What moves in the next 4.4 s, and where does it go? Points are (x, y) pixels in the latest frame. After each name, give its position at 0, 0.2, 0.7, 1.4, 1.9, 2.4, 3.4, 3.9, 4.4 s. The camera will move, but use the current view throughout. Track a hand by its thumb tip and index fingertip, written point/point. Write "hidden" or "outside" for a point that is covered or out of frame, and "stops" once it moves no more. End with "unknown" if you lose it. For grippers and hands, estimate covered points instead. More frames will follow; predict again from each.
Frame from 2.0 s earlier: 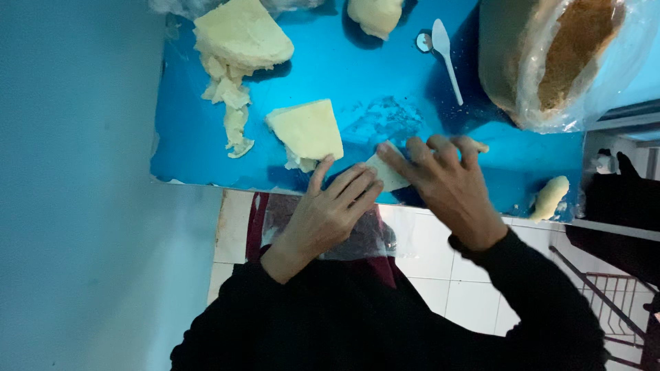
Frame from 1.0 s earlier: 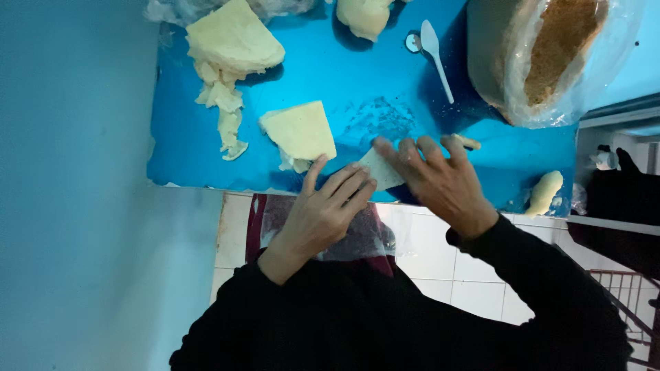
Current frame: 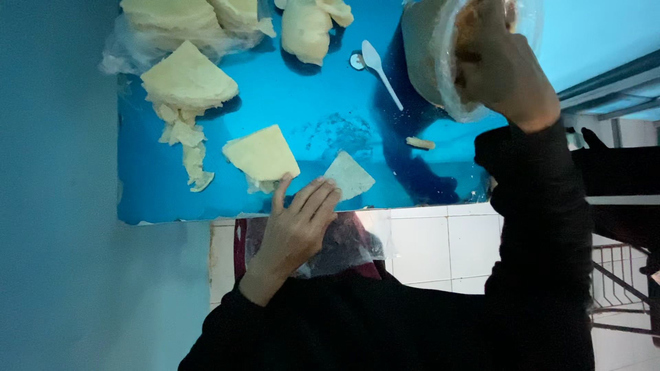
left hand: (335, 214)/(337, 193) (332, 211)/(328, 189) (325, 194)/(312, 190) (328, 190)/(320, 191) (332, 193)/(328, 187) (330, 199)/(330, 185) (333, 190)/(340, 177) (336, 188)/(336, 177) (329, 185)/(330, 180)
right hand: (455, 65)/outside (457, 68)/(478, 21) (364, 169)/(369, 134) (369, 181)/(351, 155) (365, 181)/(338, 152) (379, 179)/(376, 136) (354, 184)/(340, 136) (364, 180)/(344, 152) (357, 177)/(349, 135)

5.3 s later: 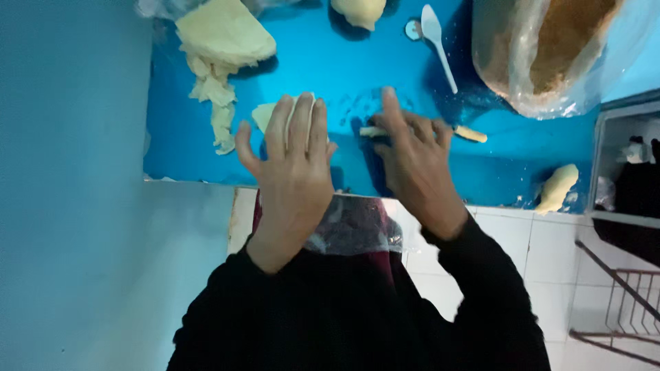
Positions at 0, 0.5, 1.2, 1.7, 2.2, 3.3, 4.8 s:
thin pastry wrapper / small spring roll: (375, 131) (452, 148) stops
thin pastry wrapper / small spring roll: hidden hidden (302, 117) (301, 117) (435, 76) (385, 161) (381, 163)
left hand: (336, 147)/(320, 107) (280, 152)/(285, 122) (297, 146)/(300, 118) (293, 154)/(297, 128) (292, 153)/(301, 124) (362, 194)/(367, 172) (354, 176)/(347, 160)
right hand: (393, 140)/(396, 89) (382, 154)/(380, 118) (325, 110)/(338, 50) (320, 107)/(336, 51) (447, 79)/(496, 22) (412, 140)/(389, 121) (436, 141)/(448, 98)

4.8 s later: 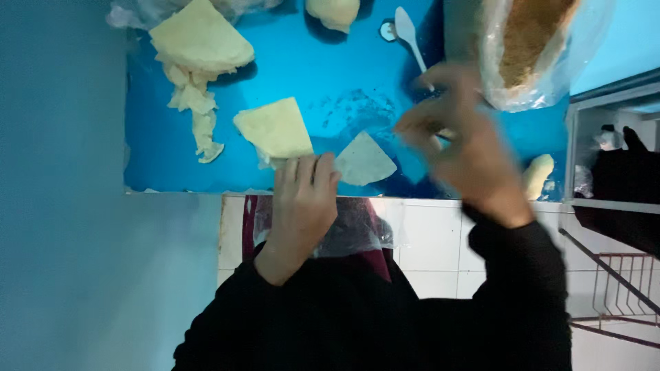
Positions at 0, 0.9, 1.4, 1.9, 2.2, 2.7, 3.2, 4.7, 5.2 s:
thin pastry wrapper / small spring roll: (364, 161) (367, 158) (366, 154) (363, 150) (366, 147) (364, 145) (365, 139) (440, 136) (440, 136)
left hand: (339, 175)/(331, 159) (349, 180)/(352, 162) (352, 179)/(358, 166) (355, 170)/(359, 156) (353, 159)/(355, 151) (348, 157)/(351, 149) (362, 168)/(359, 129) (248, 163)/(251, 145) (254, 160)/(254, 141)
right hand: (415, 136)/(424, 93) (401, 162)/(395, 123) (383, 181)/(391, 129) (379, 159)/(374, 106) (373, 158)/(378, 111) (376, 156)/(379, 114) (387, 161)/(379, 119) (287, 134)/(289, 82) (291, 121)/(302, 73)

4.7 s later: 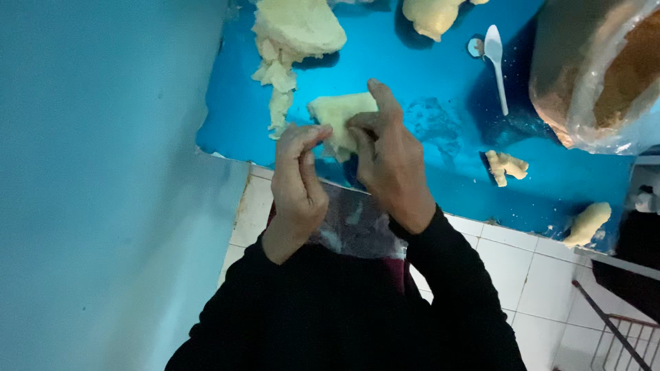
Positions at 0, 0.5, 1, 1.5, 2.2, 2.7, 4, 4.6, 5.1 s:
thin pastry wrapper / small spring roll: (343, 122) (343, 125) (343, 125) (499, 92) (414, 169) stops
left hand: (310, 152)/(318, 135) (317, 151)/(323, 132) (327, 149)/(333, 127) (336, 148)/(351, 133) (388, 190)/(389, 180) (388, 202)/(395, 182) (397, 211)/(407, 186) (384, 196)/(377, 175) (386, 184)/(376, 169)
right hand: (351, 131)/(372, 82) (358, 120)/(384, 75) (359, 120)/(388, 74) (515, 89)/(560, 57) (461, 165)/(428, 140) (434, 158)/(417, 130) (442, 182)/(459, 135) (618, 132)/(620, 108) (582, 98)/(619, 63)

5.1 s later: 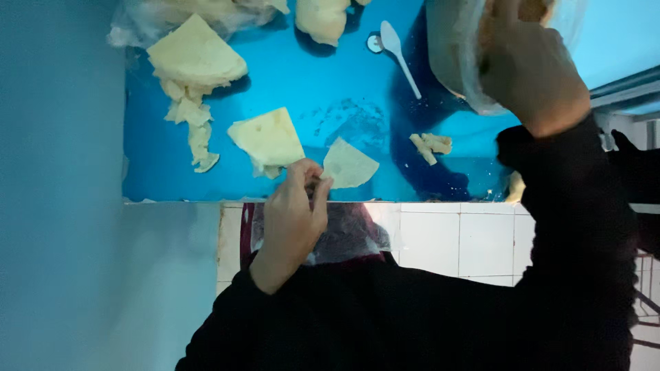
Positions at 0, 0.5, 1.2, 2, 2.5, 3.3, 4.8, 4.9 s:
thin pastry wrapper / small spring roll: (349, 165) (349, 165) (349, 164) (346, 160) (342, 155) (342, 151) (428, 109) (428, 109)
left hand: (330, 182)/(315, 170) (328, 188)/(317, 170) (329, 185)/(320, 169) (336, 186)/(341, 168) (334, 184)/(338, 164) (327, 172)/(328, 162) (275, 165)/(261, 137) (269, 164)/(257, 135)
right hand: (486, 63)/(504, 26) (386, 152)/(391, 108) (383, 171)/(378, 130) (366, 192)/(353, 146) (360, 169)/(346, 135) (364, 160)/(348, 133) (352, 166)/(344, 133) (311, 172)/(307, 131)

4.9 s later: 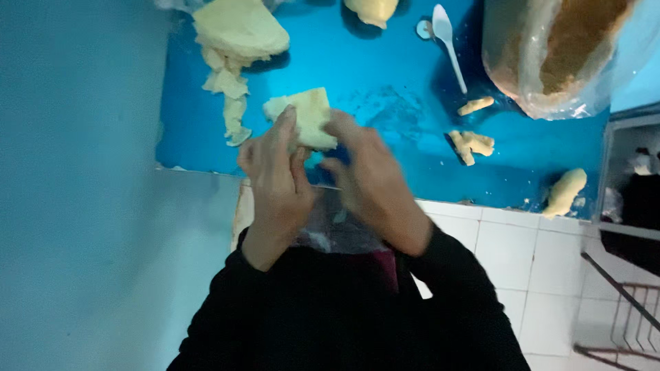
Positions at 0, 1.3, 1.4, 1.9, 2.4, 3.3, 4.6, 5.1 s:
thin pastry wrapper: hidden (364, 100) (424, 85) (390, 155) (388, 156) (388, 156) (383, 157) (390, 156)
left hand: (300, 147)/(292, 115) (301, 144)/(307, 120) (299, 144)/(306, 121) (366, 186)/(376, 166) (365, 186)/(368, 170) (366, 185)/(371, 171) (361, 169)/(353, 168) (372, 183)/(372, 162)
right hand: (342, 160)/(344, 116) (391, 91)/(408, 61) (449, 73)/(479, 42) (487, 196)/(478, 173) (532, 219)/(514, 193) (445, 161)/(420, 166) (414, 169)/(395, 140) (420, 164)/(426, 119)

